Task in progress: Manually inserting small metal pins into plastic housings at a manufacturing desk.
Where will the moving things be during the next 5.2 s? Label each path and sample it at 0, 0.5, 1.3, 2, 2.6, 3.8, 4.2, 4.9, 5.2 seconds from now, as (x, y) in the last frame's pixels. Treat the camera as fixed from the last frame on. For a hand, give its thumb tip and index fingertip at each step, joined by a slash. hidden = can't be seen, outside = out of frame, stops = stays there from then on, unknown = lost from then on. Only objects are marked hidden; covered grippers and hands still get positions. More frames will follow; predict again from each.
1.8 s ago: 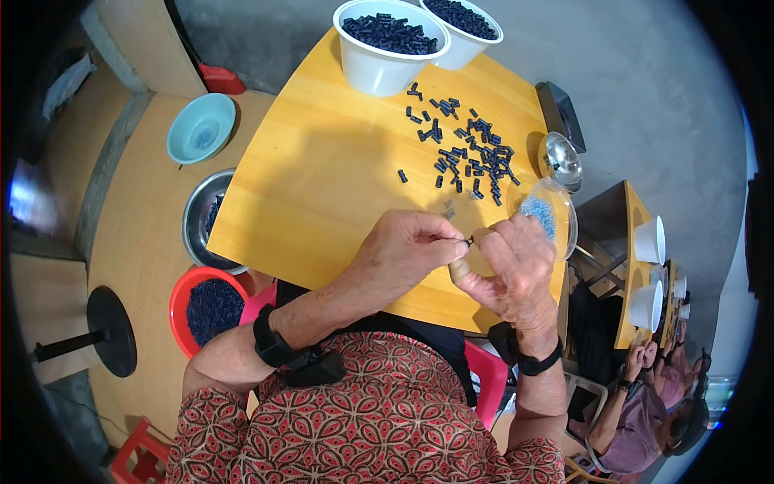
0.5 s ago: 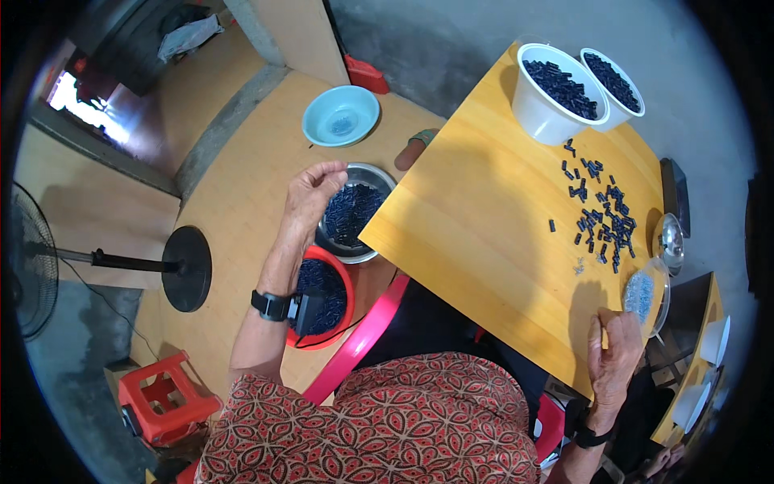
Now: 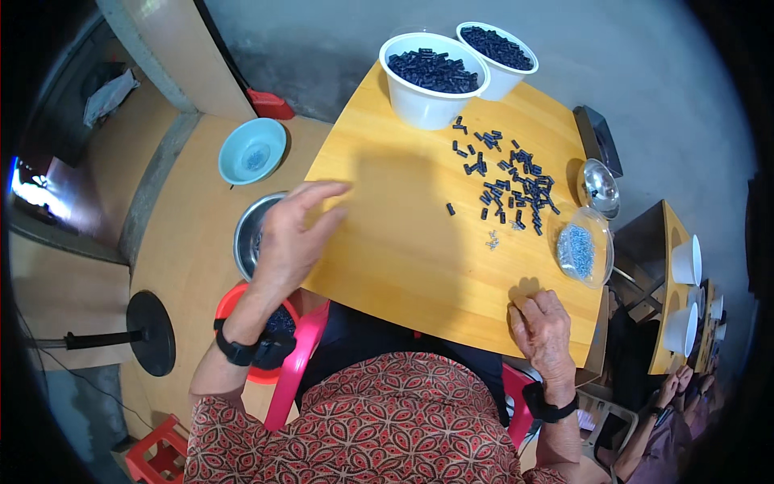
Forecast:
dark plastic housing: (450, 209) (451, 211) (527, 292) (503, 306) (498, 309) (484, 297) (468, 270) (468, 271) (473, 274)
left hand: (340, 211)/(341, 189) (445, 212)/(451, 206) (520, 290)/(527, 289) (497, 299)/(501, 298) (491, 303)/(500, 303) (480, 300)/(482, 297) (464, 276)/(465, 274) (466, 280)/(465, 277) (471, 283)/(472, 278)
right hand: (518, 312)/(523, 308) (521, 318)/(525, 317) (522, 308)/(540, 290) (506, 316)/(517, 306) (497, 318)/(513, 310) (487, 312)/(494, 298) (511, 236)/(510, 232) (503, 236)/(502, 228) (511, 238)/(510, 234)

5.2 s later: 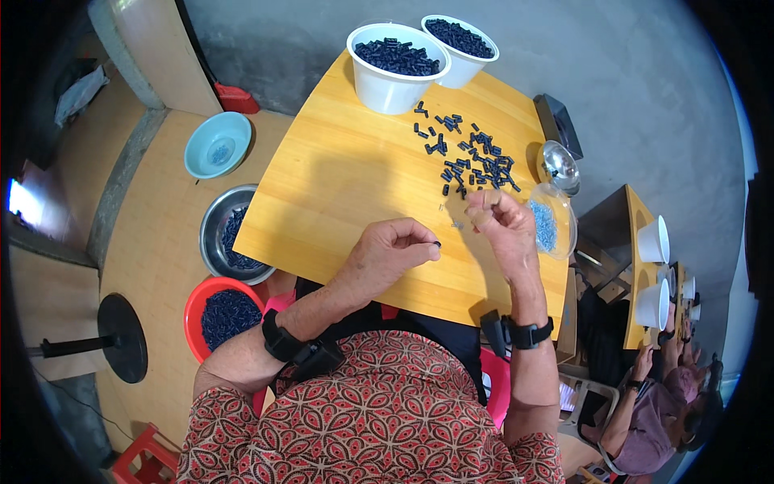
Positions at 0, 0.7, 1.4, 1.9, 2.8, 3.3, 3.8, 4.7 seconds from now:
dark plastic housing: (437, 244) (463, 263) (462, 261) (468, 266) (465, 272) (455, 272) (450, 276) (430, 241)
small metal pin: hidden (477, 261) (467, 262) (473, 266) (467, 273) hidden hidden (432, 242)
left hand: (435, 252)/(436, 249) (454, 270)/(454, 262) (452, 268)/(455, 259) (456, 273)/(460, 262) (456, 278)/(460, 271) (452, 280)/(456, 278) (449, 283)/(451, 284) (427, 247)/(427, 246)
right hand: (472, 210)/(472, 207) (486, 258)/(484, 246) (463, 275)/(471, 258) (468, 280)/(482, 264) (464, 284)/(480, 268) (455, 284)/(464, 274) (448, 286)/(460, 282) (473, 191)/(467, 185)

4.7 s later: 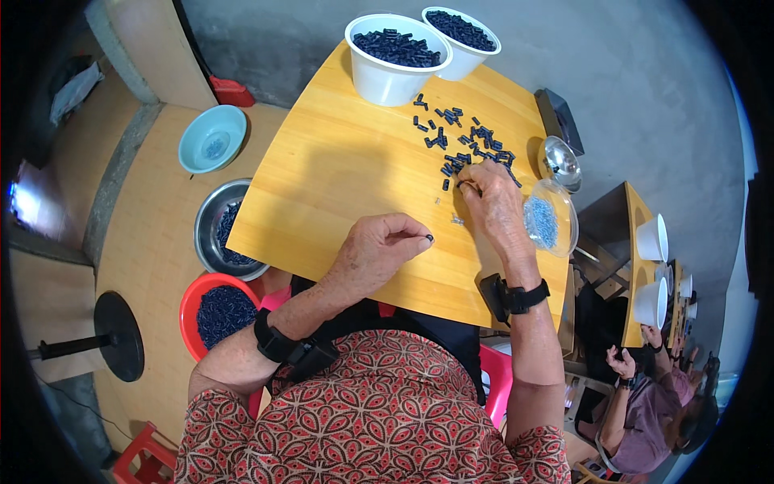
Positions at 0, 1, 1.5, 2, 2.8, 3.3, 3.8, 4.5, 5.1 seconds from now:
dark plastic housing: (429, 237) (435, 231) (440, 236) (448, 243) (450, 251) (450, 255) (454, 245) stops
dark plastic housing piece: (461, 185) (441, 243) (449, 242) (464, 242) (460, 249) (453, 254) (458, 243) stops
left hand: (426, 244)/(425, 243) (431, 244)/(432, 230) (436, 247)/(435, 234) (442, 253)/(445, 242) (445, 260)/(447, 251) (446, 263)/(450, 255) (447, 254)/(453, 248) stops
right hand: (473, 187)/(467, 179) (446, 251)/(447, 233) (448, 253)/(454, 245) (469, 251)/(475, 243) (467, 256)/(473, 247) (462, 261)/(465, 252) (452, 257)/(469, 232) (453, 260)/(464, 238) (450, 259)/(464, 235)

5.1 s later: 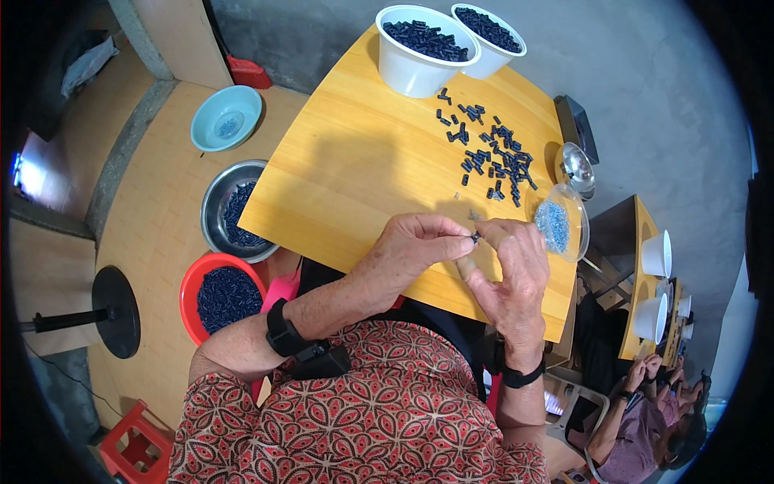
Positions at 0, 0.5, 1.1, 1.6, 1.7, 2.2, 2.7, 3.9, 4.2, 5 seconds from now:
dark plastic housing: (473, 238) (470, 236) (336, 155) (243, 108) hidden hidden hidden hidden hidden hidden
dark plastic housing: (464, 179) (464, 179) (464, 179) (464, 179) (464, 179) (464, 179) (464, 178) (491, 238) (501, 255) (500, 244)
left hand: (466, 244)/(472, 247) (466, 243)/(470, 249) (460, 254)/(459, 261) (241, 119)/(243, 110) (215, 138)/(215, 127) (366, 169)/(376, 167) (426, 199)/(432, 200) (478, 232)/(481, 230) (486, 245)/(488, 247) (483, 237)/(490, 242)
right hand: (469, 254)/(486, 231) (469, 251)/(485, 232) (460, 261)/(476, 263) (503, 236)/(514, 210) (515, 231)/(523, 210) (476, 184)/(476, 172) (468, 186)/(469, 173) (492, 252)/(496, 233) (497, 262)/(502, 253) (489, 257)/(506, 247)

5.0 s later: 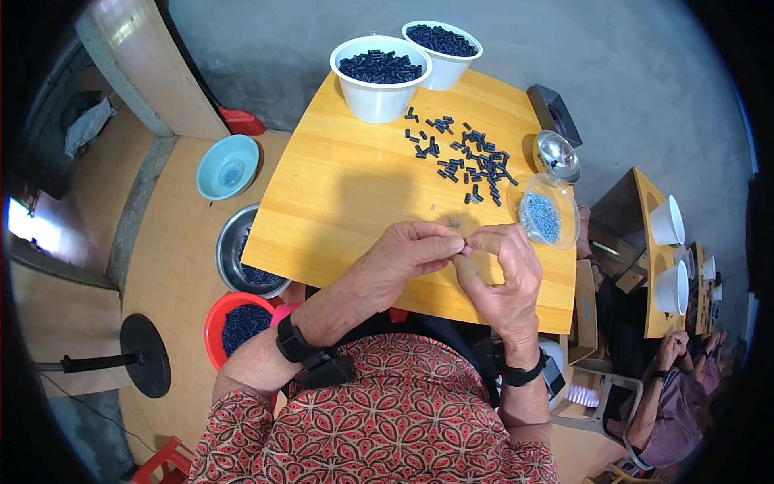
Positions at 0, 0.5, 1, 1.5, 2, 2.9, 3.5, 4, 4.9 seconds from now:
dark plastic housing: (466, 243) (469, 250) (467, 249) (453, 246) (401, 210) (426, 227) (435, 232) stops
small metal pin: (432, 207) (432, 207) (432, 207) (432, 207) (432, 207) (438, 220) (444, 233) (445, 238) hidden
left hand: (453, 241)/(463, 243) (457, 248)/(462, 247) (457, 247)/(466, 248) (447, 253)/(453, 253) (400, 216)/(405, 214) (424, 235)/(426, 228) (432, 244)/(434, 236) (437, 248)/(440, 240) (432, 242)/(440, 238)
right hand: (463, 258)/(473, 245) (472, 262)/(478, 248) (466, 258)/(476, 242) (455, 262)/(460, 247) (456, 205)/(454, 195) (437, 245)/(438, 236) (449, 243)/(453, 237) (452, 245)/(458, 236) (441, 252)/(447, 231)

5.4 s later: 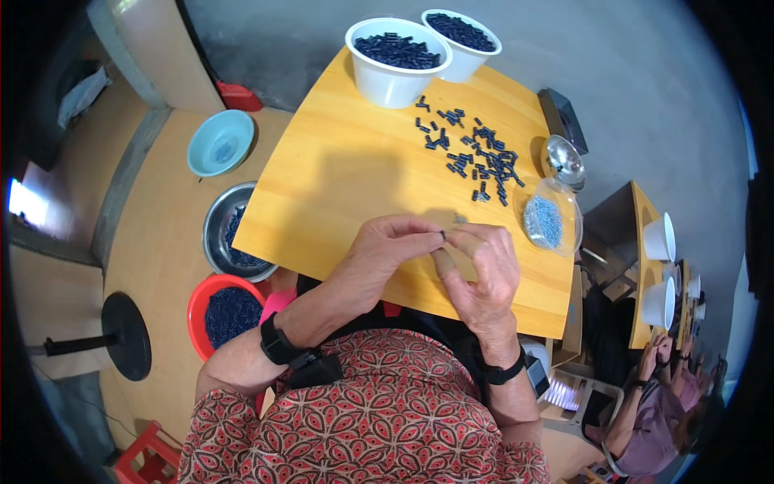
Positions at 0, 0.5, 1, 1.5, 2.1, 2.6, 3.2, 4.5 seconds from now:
dark plastic housing: (443, 235) (438, 243) (433, 245) (398, 196) (399, 196) (400, 198) (400, 197) (389, 190)
dark plastic housing piece: hidden hidden hidden hidden hidden hidden (445, 136) (422, 180)
left hand: (435, 237)/(441, 234) (431, 245)/(437, 242) (431, 252)/(436, 249) (396, 201)/(399, 197) (397, 201)/(399, 195) (398, 203)/(400, 198) (399, 204)/(401, 199) (386, 195)/(393, 190)
right hand: (446, 252)/(455, 233) (437, 256)/(449, 243) (439, 259)/(449, 246) (520, 185)/(520, 177) (478, 158)/(477, 155) (465, 161)/(464, 159) (455, 138)/(454, 137) (432, 188)/(432, 183)

